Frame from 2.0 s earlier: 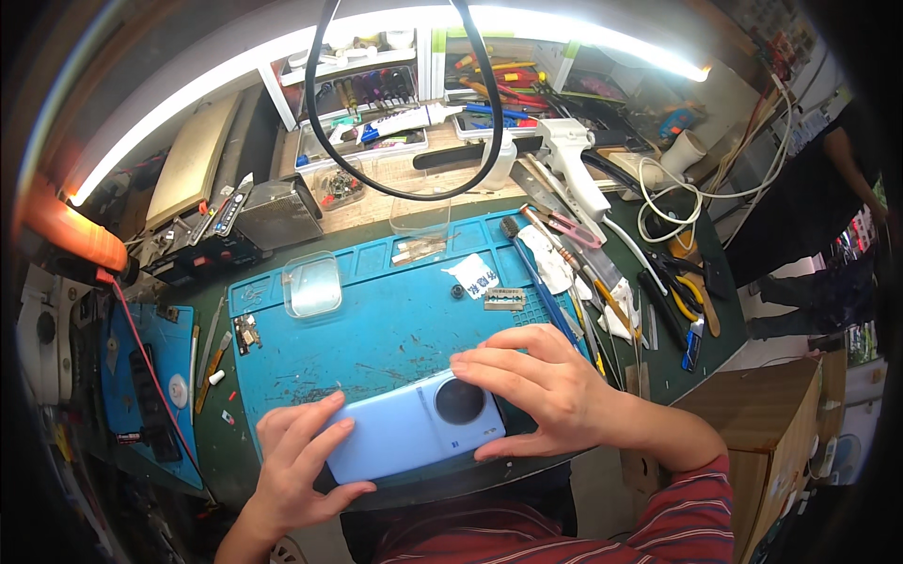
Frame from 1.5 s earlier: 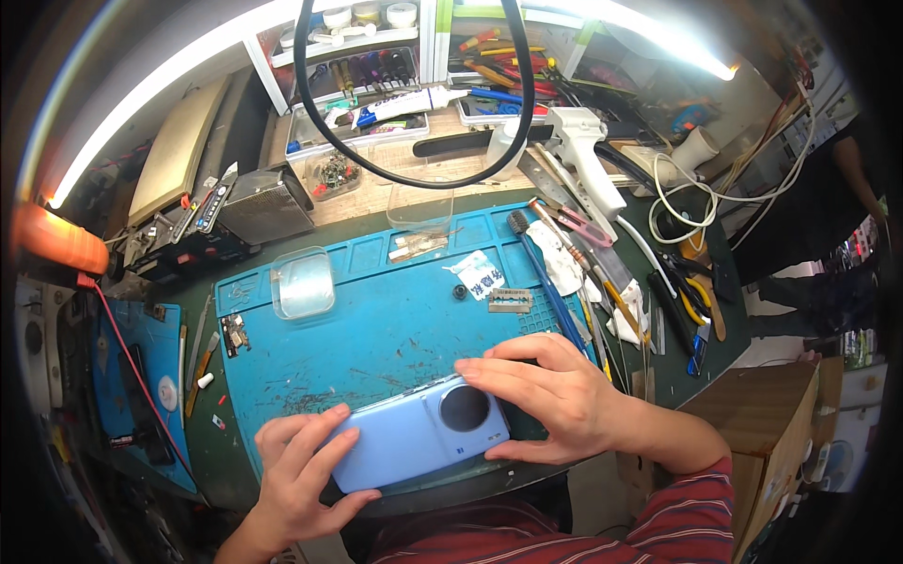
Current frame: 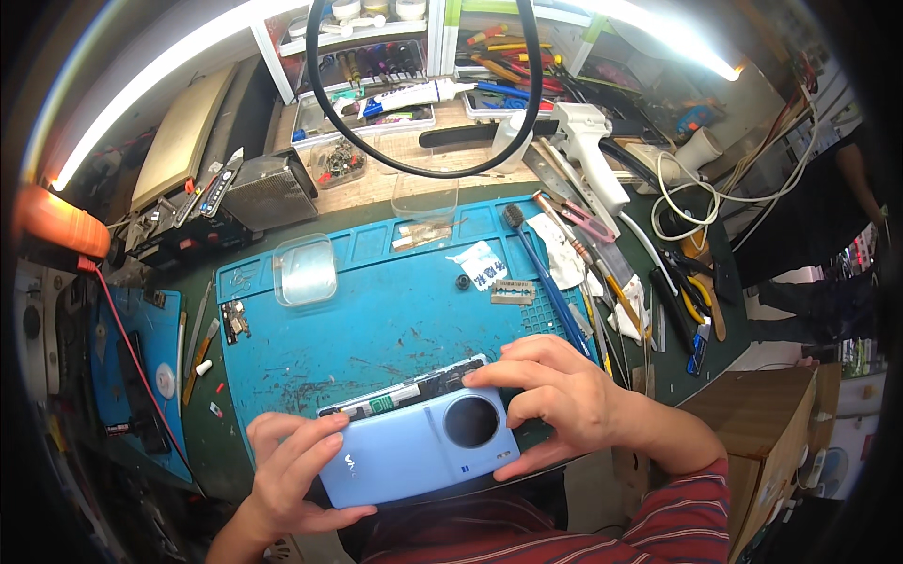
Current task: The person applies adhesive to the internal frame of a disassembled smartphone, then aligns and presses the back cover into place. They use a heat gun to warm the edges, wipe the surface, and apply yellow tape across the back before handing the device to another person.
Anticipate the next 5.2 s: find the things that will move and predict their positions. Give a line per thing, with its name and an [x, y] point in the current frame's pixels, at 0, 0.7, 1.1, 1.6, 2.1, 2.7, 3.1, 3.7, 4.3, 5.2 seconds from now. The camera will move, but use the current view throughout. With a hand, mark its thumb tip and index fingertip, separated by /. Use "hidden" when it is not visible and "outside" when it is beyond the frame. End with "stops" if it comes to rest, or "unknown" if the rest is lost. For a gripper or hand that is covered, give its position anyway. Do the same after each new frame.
light blue phone back cover: [416, 450] [422, 463] [427, 525] outside [290, 541] [275, 543] outside outside outside [372, 551]
left hand: [370, 503]/[341, 440] [375, 512]/[343, 450] [365, 551]/[435, 546] outside/[300, 557] outside outside outside outside outside outside
right hand: [501, 470]/[516, 416] [515, 486]/[512, 425] outside/[411, 425] outside/[283, 546] [294, 548]/[310, 546] [294, 556]/[311, 556] outside outside [387, 555]/[361, 555] [367, 542]/[358, 544]

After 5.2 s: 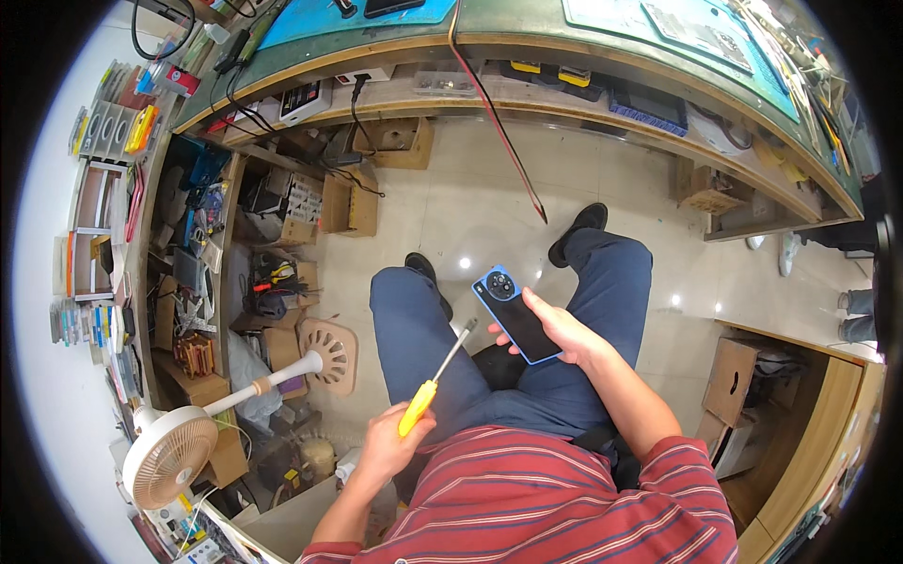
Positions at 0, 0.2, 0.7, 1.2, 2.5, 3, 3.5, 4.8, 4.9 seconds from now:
light blue phone back cover: [516, 316] [508, 322] [509, 325] [509, 327] [473, 322] [495, 351] [495, 348] [802, 159] [814, 144]
yellow air blow gun with metal nozzle: [420, 403] [422, 399] [419, 380] [413, 376] [382, 426] [395, 417] [398, 414] [498, 55] outside
left hand: [435, 417]/[425, 417] [432, 416]/[417, 418] [431, 398]/[413, 407] [428, 396]/[408, 403] [403, 443]/[392, 436] [413, 434]/[393, 428] [412, 431]/[396, 422] [532, 48]/[500, 81] outside/[545, 20]

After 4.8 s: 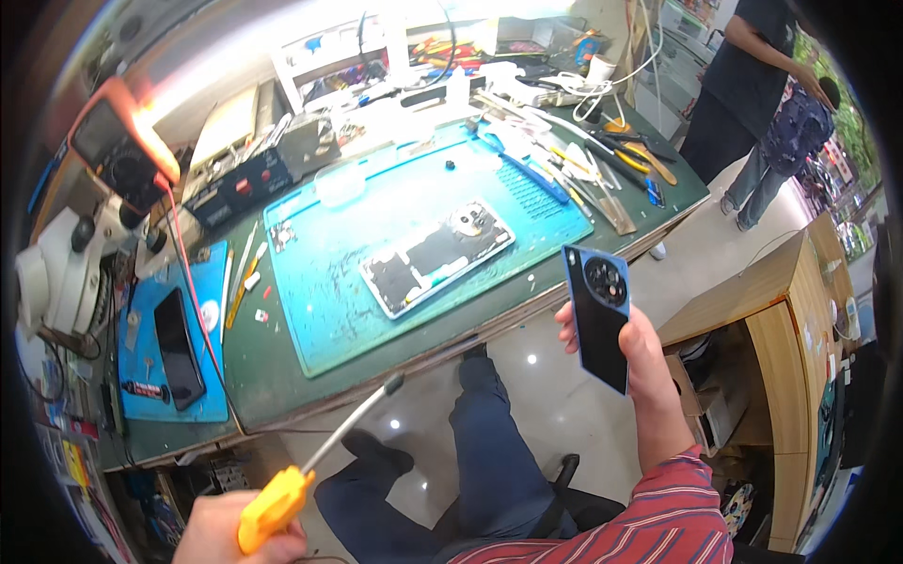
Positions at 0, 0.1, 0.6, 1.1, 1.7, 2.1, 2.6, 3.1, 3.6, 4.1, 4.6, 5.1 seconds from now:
light blue phone back cover: [600, 317] [613, 269] [603, 211] [607, 207] [606, 208] [607, 206] [609, 208] [610, 207] [610, 206] [612, 207] [614, 208] [610, 273]
yellow air blow gun with metal nozzle: [279, 505] [269, 433] [305, 358] [311, 353] [332, 366] [320, 353] [336, 354] [334, 344] [332, 339] [344, 354] [342, 354] outside
left hand: [293, 532]/[295, 532] [291, 466]/[281, 485] [351, 349]/[312, 399] [366, 327]/[306, 380] [380, 336]/[311, 379] [371, 338]/[311, 368] [392, 319]/[317, 368] [392, 307]/[315, 357] [395, 307]/[318, 354] [408, 313]/[325, 359] [400, 327]/[333, 362] outside
right hand: [638, 330]/[572, 302] [643, 269]/[587, 256] [622, 198]/[575, 211] [637, 194]/[577, 219] [641, 192]/[577, 221] [644, 192]/[578, 220] stops

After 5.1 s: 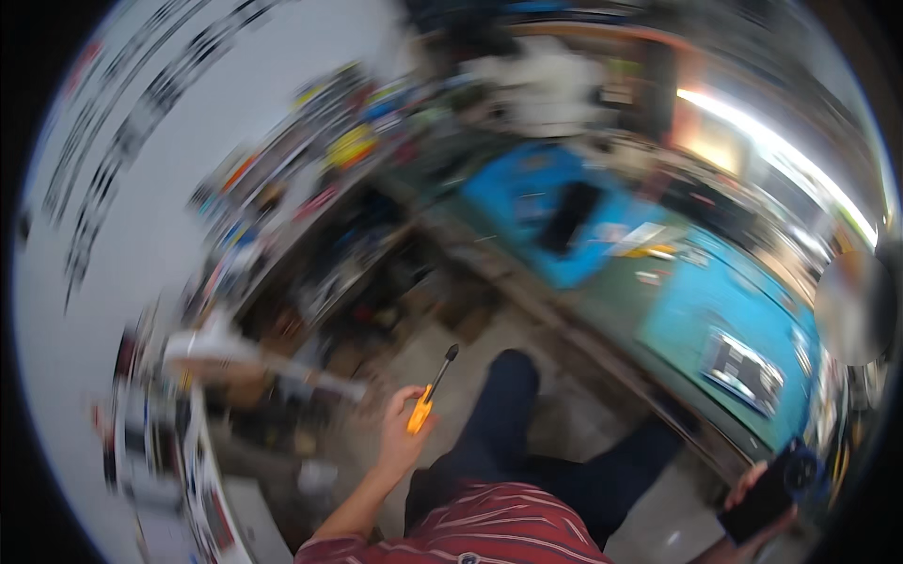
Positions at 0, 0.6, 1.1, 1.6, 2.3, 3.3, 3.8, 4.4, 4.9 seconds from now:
light blue phone back cover: [769, 493] [536, 385] [459, 383] [434, 361] [416, 433] [598, 487] [676, 508] [753, 388] [742, 378]
yellow air blow gun with metal nozzle: [422, 410] [239, 428] [249, 393] [296, 405] hidden hidden hidden hidden hidden
left hand: [431, 416]/[424, 405] [239, 425]/[240, 426] [249, 400]/[244, 404] [287, 439]/[275, 444] [310, 393]/[299, 390] [553, 431]/[602, 466] [628, 489]/[634, 504] [702, 400]/[742, 350] [689, 399]/[724, 347]
right hand: [794, 506]/[755, 478] [483, 236]/[496, 239] [349, 145]/[377, 161] [369, 207]/[393, 225] [419, 428]/[424, 416] [582, 538]/[604, 448] outside/[712, 492] [765, 434]/[793, 388] [759, 427]/[789, 367]

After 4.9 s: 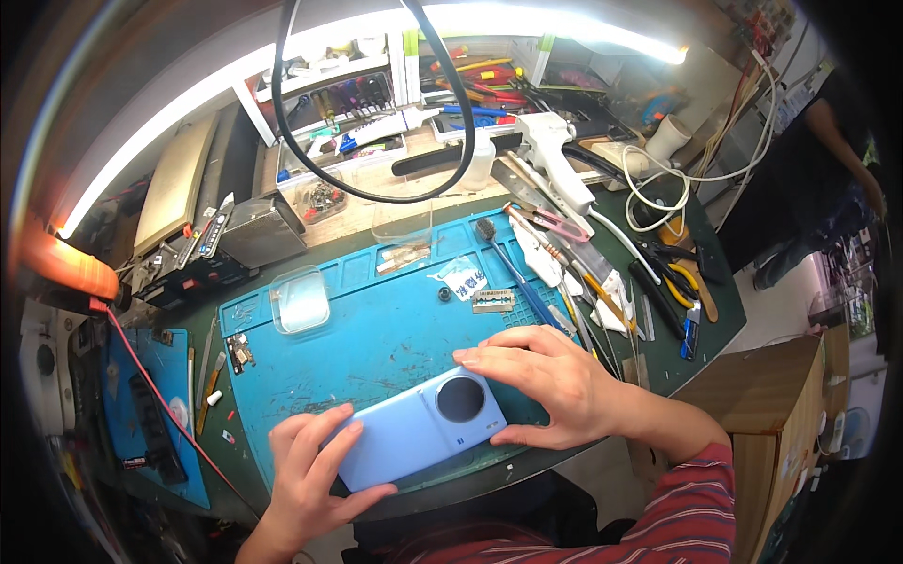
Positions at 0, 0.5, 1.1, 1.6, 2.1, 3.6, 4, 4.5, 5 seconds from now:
right hand: [506, 432]/[471, 361] [501, 439]/[465, 369] [500, 435]/[465, 367] [501, 435]/[466, 367] [500, 434]/[464, 366] [497, 451]/[473, 409] stops

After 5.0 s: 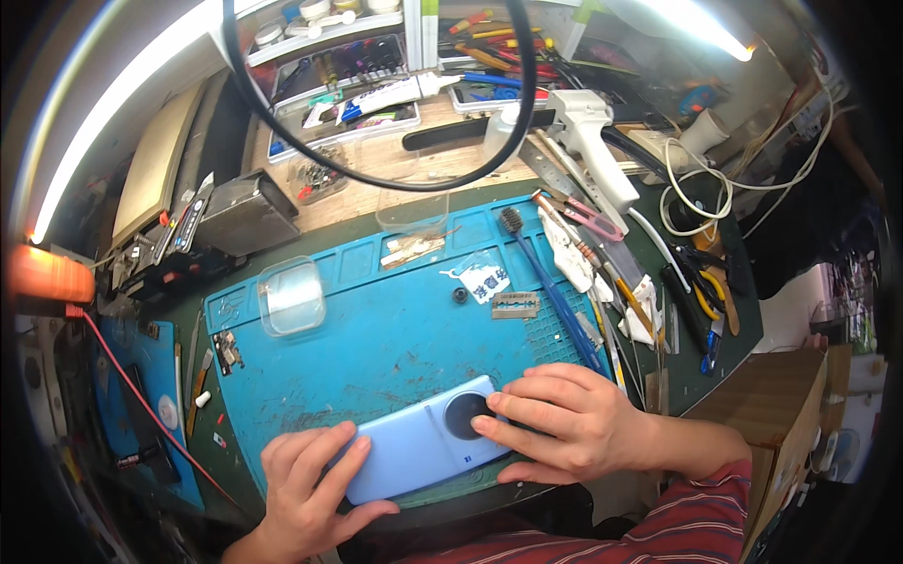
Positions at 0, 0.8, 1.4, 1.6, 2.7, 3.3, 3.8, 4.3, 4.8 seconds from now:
small white wipe: hidden hidden hidden hidden [560, 248] [486, 374] [402, 407] [337, 441] [446, 407]
left hand: [391, 510]/[362, 447] [369, 499]/[364, 480] [349, 485]/[379, 465] [348, 482]/[379, 463] [487, 501]/[450, 436] [503, 511]/[465, 446] [497, 495]/[465, 449] [527, 506]/[480, 446] [521, 495]/[460, 436]
right hand: [507, 468]/[487, 420] [511, 472]/[496, 415] [507, 480]/[492, 406] [505, 498]/[482, 428] [566, 251]/[576, 242] [506, 374]/[495, 360] [443, 428]/[395, 413] [394, 488]/[343, 464] [486, 419]/[439, 416]

